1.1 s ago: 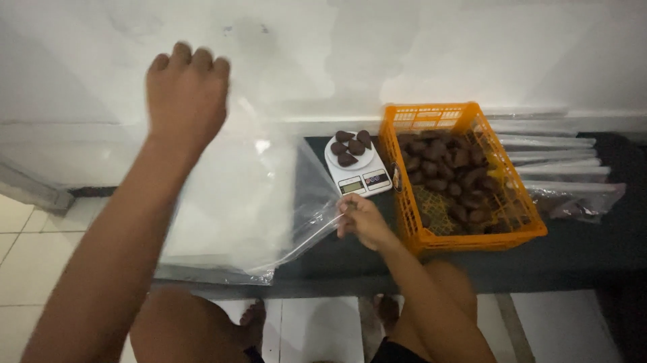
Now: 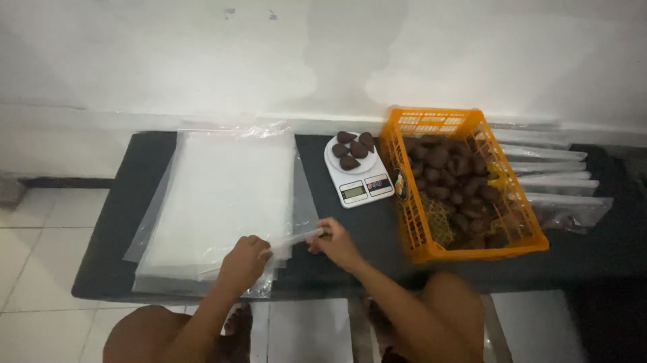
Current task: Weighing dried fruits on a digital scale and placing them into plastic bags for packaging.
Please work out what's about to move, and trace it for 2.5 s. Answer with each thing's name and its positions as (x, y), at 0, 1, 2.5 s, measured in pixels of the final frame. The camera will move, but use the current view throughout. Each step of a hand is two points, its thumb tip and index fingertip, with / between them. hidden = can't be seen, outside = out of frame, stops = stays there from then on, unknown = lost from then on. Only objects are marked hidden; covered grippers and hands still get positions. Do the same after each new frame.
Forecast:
left hand: (269, 253)/(267, 250) (262, 251)/(263, 247) (199, 243)/(197, 239)

